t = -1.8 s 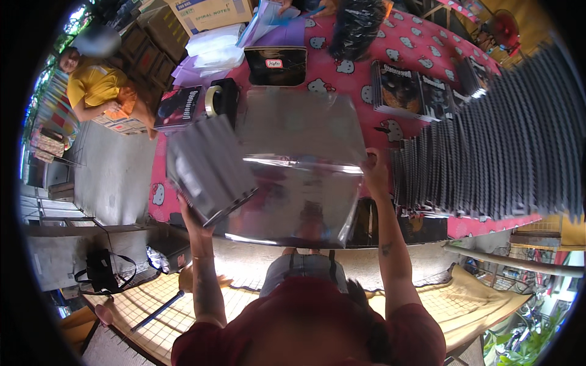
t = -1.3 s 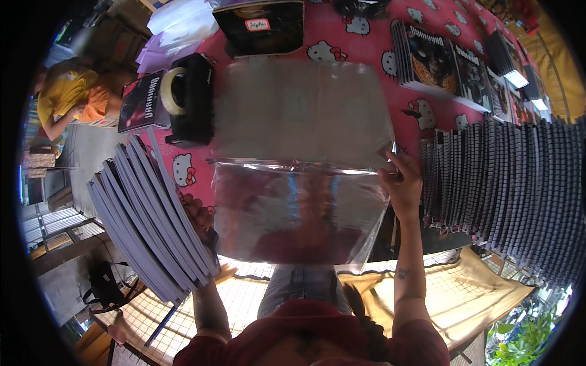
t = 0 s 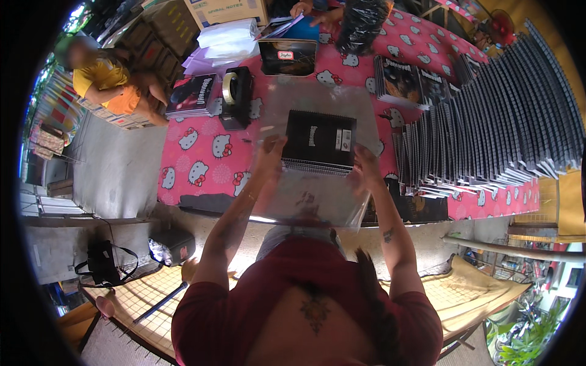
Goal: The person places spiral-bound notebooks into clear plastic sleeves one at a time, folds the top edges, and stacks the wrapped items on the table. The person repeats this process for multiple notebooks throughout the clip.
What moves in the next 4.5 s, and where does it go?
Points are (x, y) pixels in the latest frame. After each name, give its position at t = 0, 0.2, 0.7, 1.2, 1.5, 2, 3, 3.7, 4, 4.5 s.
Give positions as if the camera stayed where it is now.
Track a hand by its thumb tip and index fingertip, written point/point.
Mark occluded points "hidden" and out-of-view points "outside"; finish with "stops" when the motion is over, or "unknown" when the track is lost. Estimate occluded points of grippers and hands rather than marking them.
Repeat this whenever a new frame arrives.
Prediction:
clear plastic wrapping sheet: (313, 154) (315, 155) (316, 156) (315, 157) (316, 153) (314, 135) stops
left hand: (286, 141)/(279, 142) (278, 204)/(274, 196) (277, 189)/(274, 187) (265, 202)/(265, 199) (258, 188)/(261, 185) (262, 136)/(262, 135) (264, 136)/(263, 139) (276, 132)/(277, 133) stops
right hand: (353, 151)/(354, 148) (340, 212)/(340, 205) (338, 202)/(343, 195) (360, 229)/(359, 222) (364, 208)/(363, 205) (382, 163)/(385, 149) (370, 184)/(375, 167) (358, 154)/(357, 147) (367, 155)/(361, 150) (357, 160)/(354, 152)

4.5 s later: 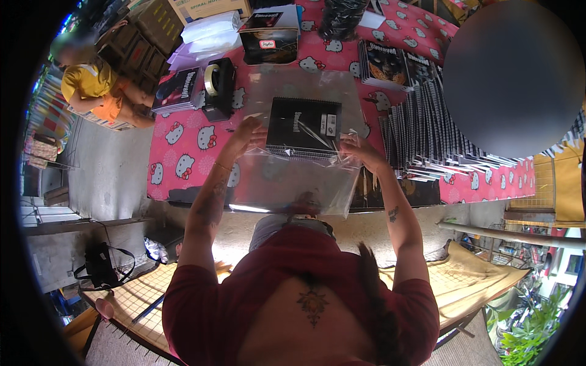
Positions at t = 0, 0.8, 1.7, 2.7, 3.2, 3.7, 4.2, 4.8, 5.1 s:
left hand: (260, 121)/(261, 123) (254, 102)/(254, 103) (311, 92)/(311, 91) (301, 131)/(308, 123) (263, 112)/(263, 118) (263, 103)/(265, 119) (310, 127)/(315, 114) (310, 121)/(313, 112) (307, 119)/(312, 108)
right hand: (342, 144)/(341, 138) (290, 165)/(295, 141) (292, 166)/(296, 142) (369, 110)/(376, 103) (311, 126)/(310, 119) (308, 129)/(305, 119) (320, 116)/(319, 110) (297, 167)/(298, 143) (294, 165)/(297, 143)

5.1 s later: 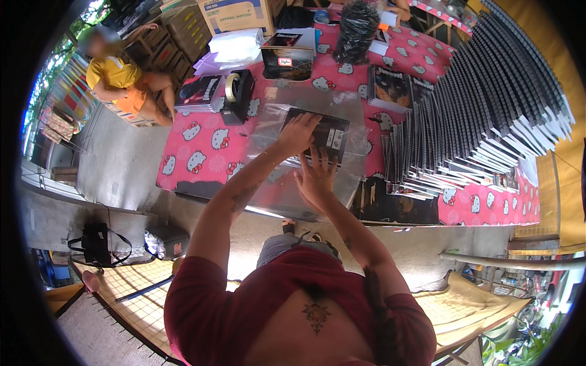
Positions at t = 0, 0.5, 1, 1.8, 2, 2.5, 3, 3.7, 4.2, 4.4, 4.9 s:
small stack of black spiral notebooks: (315, 138) (313, 139) (310, 139) (307, 139) (315, 137) (311, 137) (316, 139) (310, 135) (305, 139) (316, 135) (307, 127)
clear plastic wrapping sheet: (311, 138) (310, 139) (306, 138) (305, 138) (313, 137) (308, 137) (308, 138) (306, 135) (303, 139) (313, 135) (305, 118)
left hand: (313, 131)/(318, 122) (315, 135)/(316, 132) (310, 135)/(313, 131) (311, 142)/(314, 136) (317, 142)/(322, 135) (303, 151)/(300, 132) (224, 106)/(228, 105) (317, 140)/(306, 146) (319, 173)/(315, 163) (323, 167)/(324, 155) (287, 136)/(279, 109)
right hand: (297, 173)/(302, 152) (341, 145)/(351, 136) (339, 144)/(349, 133) (363, 125)/(368, 115) (375, 136)/(380, 128) (317, 169)/(322, 144) (322, 171)/(325, 148) (316, 170)/(320, 149) (311, 126)/(322, 120) (332, 106)/(340, 114) (321, 136)/(328, 109)

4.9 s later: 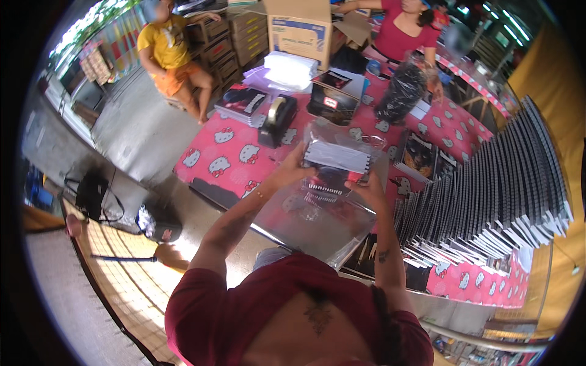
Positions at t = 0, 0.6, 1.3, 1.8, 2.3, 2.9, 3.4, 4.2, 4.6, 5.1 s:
small stack of black spiral notebooks: (335, 169) (332, 167) (332, 168) (323, 174) (327, 170) (333, 169) stops
clear plastic wrapping sheet: (337, 161) (334, 157) (334, 159) (324, 166) (329, 162) (338, 161) (336, 169) (338, 160) (338, 163) (337, 167)
left hand: (315, 172)/(315, 144) (326, 107)/(326, 101) (267, 126)/(268, 126) (282, 126)/(286, 121) (319, 132)/(328, 124) (329, 138)/(332, 137) (343, 161)/(355, 150) (321, 145)/(329, 128) (332, 145)/(339, 139) (326, 154)/(336, 141)
right hand: (346, 182)/(359, 159) (367, 143)/(368, 128) (363, 161)/(361, 147) (311, 130)/(320, 130) (314, 142)/(324, 140) (389, 136)/(405, 121) (339, 194)/(339, 168) (363, 131)/(357, 124) (347, 141)/(346, 136) (348, 175)/(351, 144)

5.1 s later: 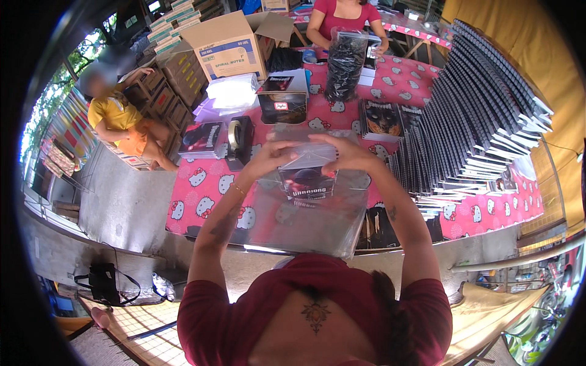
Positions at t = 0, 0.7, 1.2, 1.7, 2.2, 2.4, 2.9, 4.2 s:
small stack of black spiral notebooks: (309, 171) (310, 171) (312, 168) (312, 169) (309, 168) (311, 169) (310, 169) (321, 160)
clear plastic wrapping sheet: (309, 165) (310, 162) (311, 162) (312, 163) (310, 163) (311, 164) (310, 164) (321, 159)
left hand: (294, 158)/(299, 142) (304, 160)/(300, 139) (276, 132)/(271, 127) (229, 159)/(229, 159) (229, 162)/(230, 161) (231, 166)/(231, 165) (270, 147)/(267, 143) (298, 180)/(286, 154)
right hand: (321, 168)/(312, 139) (317, 156)/(321, 143) (321, 149)/(319, 143) (321, 149)/(320, 144) (321, 149)/(319, 143) (322, 148)/(321, 144) (321, 149)/(320, 142) (331, 185)/(324, 176)

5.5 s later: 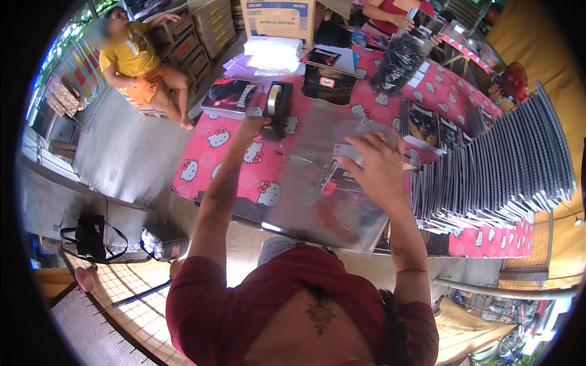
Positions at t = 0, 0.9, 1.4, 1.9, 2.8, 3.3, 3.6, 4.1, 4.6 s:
left hand: (267, 119)/(266, 118) (261, 127)/(261, 121) (338, 140)/(345, 137) (372, 154)/(376, 153) (351, 147)/(356, 134) (348, 165)/(357, 149) (341, 164)/(355, 153) (351, 149)/(346, 138) (267, 112)/(263, 108)
right hand: (344, 159)/(352, 141) (343, 158)/(354, 139) (385, 166)/(411, 138) (365, 196)/(364, 167) (367, 139)/(368, 122) (371, 182)/(372, 150) (369, 176)/(376, 152) (371, 156)/(371, 140) (373, 151)/(372, 140)

